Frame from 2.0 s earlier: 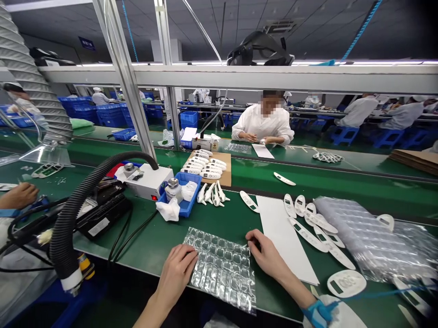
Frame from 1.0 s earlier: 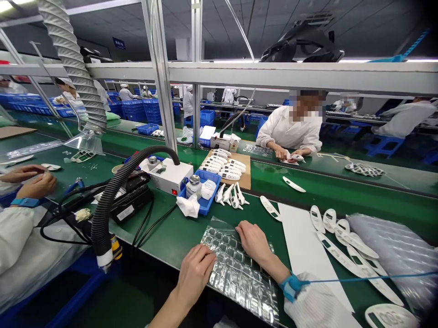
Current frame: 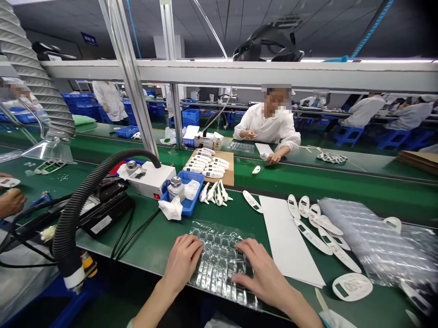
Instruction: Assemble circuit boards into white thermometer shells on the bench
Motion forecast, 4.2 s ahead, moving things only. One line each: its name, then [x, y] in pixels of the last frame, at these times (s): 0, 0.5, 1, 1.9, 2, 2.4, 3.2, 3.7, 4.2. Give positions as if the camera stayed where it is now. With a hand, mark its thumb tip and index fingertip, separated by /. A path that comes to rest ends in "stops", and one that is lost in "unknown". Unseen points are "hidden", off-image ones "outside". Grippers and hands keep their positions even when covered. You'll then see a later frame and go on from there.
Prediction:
clear plastic sheet of display lenses: [222, 264] [224, 265] [224, 263] [216, 254] stops
white thermometer body with green circuit board: [224, 191] [224, 191] [224, 191] [224, 191] [224, 191] [223, 192] [249, 276] [237, 273] [234, 292]
left hand: [200, 248]/[204, 249] [193, 245]/[204, 244] [203, 260]/[211, 244] unknown
right hand: [240, 262]/[238, 250] [257, 256]/[246, 258] [259, 266]/[235, 253] [254, 263]/[244, 258] [253, 263]/[245, 259] [226, 197]/[225, 192] [268, 264]/[260, 260] [253, 265]/[253, 276] [242, 278]/[244, 293]

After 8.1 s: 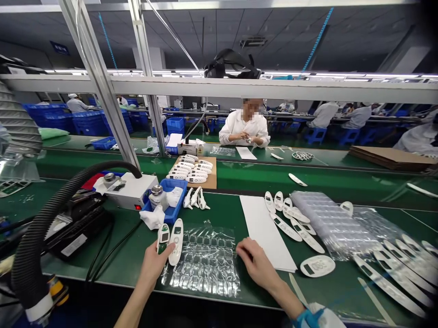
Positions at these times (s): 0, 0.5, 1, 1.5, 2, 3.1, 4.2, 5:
white thermometer body with green circuit board: [163, 240] [159, 240] [204, 245] [205, 253] [201, 263] outside outside outside
white thermometer front cover: [176, 241] [172, 241] [215, 248] [219, 256] [213, 268] outside outside outside
left hand: [177, 241]/[174, 242] [172, 240]/[168, 242] [216, 248]/[216, 246] [217, 255]/[216, 255] [214, 265]/[212, 269] outside outside outside/[117, 322]
right hand: [238, 247]/[238, 255] [237, 241]/[237, 247] [232, 239]/[233, 245] [237, 236]/[240, 246] [220, 245]/[225, 255] outside [106, 313]/outside outside

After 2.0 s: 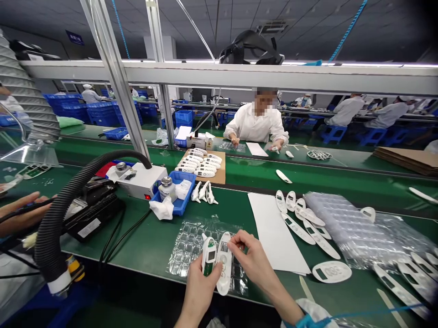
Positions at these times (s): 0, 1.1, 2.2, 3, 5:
white thermometer body with green circuit board: [209, 257] outside outside outside hidden
white thermometer front cover: [224, 263] [85, 322] [116, 314] outside hidden
white backing paper sheet: [276, 232] [276, 232] [276, 232] [276, 232] [297, 234]
left hand: [223, 260]/[220, 263] outside [55, 320]/[88, 312] [116, 321]/[128, 303] unknown
right hand: [229, 241]/[234, 251] [82, 303]/[85, 319] [118, 294]/[110, 326] outside/[125, 316] [319, 233]/[307, 225]

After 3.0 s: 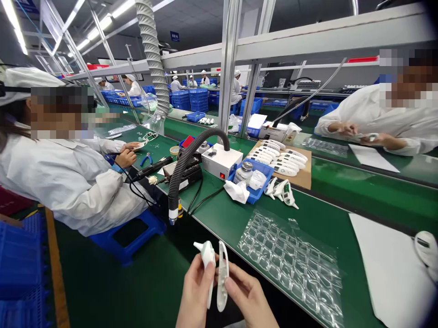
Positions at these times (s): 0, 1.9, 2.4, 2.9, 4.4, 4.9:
white thermometer body with green circuit board: [208, 269] hidden hidden [327, 280] [402, 299] [367, 307]
white thermometer front cover: [222, 275] hidden hidden [336, 293] [408, 308] [371, 317]
white backing paper sheet: [396, 273] outside outside [390, 287] [372, 270] [372, 270]
right hand: [226, 279]/[216, 261] outside outside [412, 240]/[400, 235] outside [389, 287]/[384, 299]

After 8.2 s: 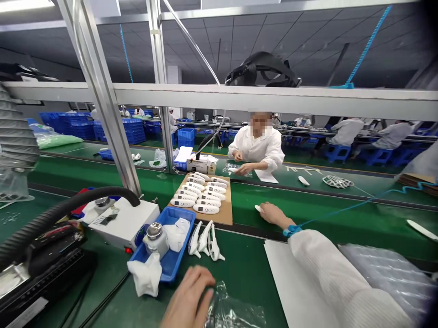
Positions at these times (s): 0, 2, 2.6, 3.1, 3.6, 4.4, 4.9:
white thermometer body with green circuit board: [214, 243] outside outside outside outside outside outside
white thermometer front cover: hidden [262, 264] [262, 264] [262, 264] [259, 262] outside outside
left hand: [208, 277]/[219, 277] outside outside outside outside outside outside
right hand: [260, 213]/[260, 209] outside outside [228, 289]/[224, 289] [265, 247]/[265, 244] outside outside

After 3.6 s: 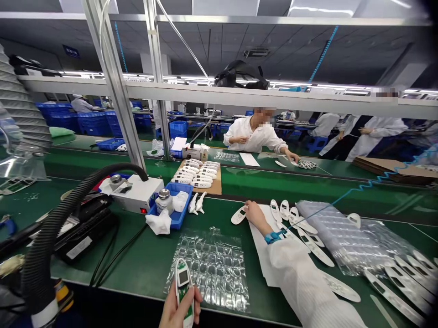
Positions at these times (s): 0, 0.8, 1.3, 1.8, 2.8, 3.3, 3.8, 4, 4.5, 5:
white thermometer body with green circuit board: [183, 292] [195, 276] [194, 278] [192, 280] [196, 284] [193, 289] outside outside outside outside
white thermometer front cover: [240, 215] [211, 277] [211, 277] [210, 280] [213, 284] [211, 289] [164, 306] outside outside outside
left hand: [195, 280]/[196, 279] [211, 275]/[206, 275] [211, 276]/[207, 275] [210, 278]/[205, 275] [213, 282]/[209, 280] [209, 287]/[207, 283] outside/[136, 315] outside outside outside
right hand: [244, 205]/[244, 203] [236, 247]/[236, 252] [232, 244]/[231, 251] [232, 247]/[232, 251] [217, 257]/[220, 268] [212, 268]/[221, 271] [158, 302]/[157, 310] [134, 305]/[130, 320] outside outside

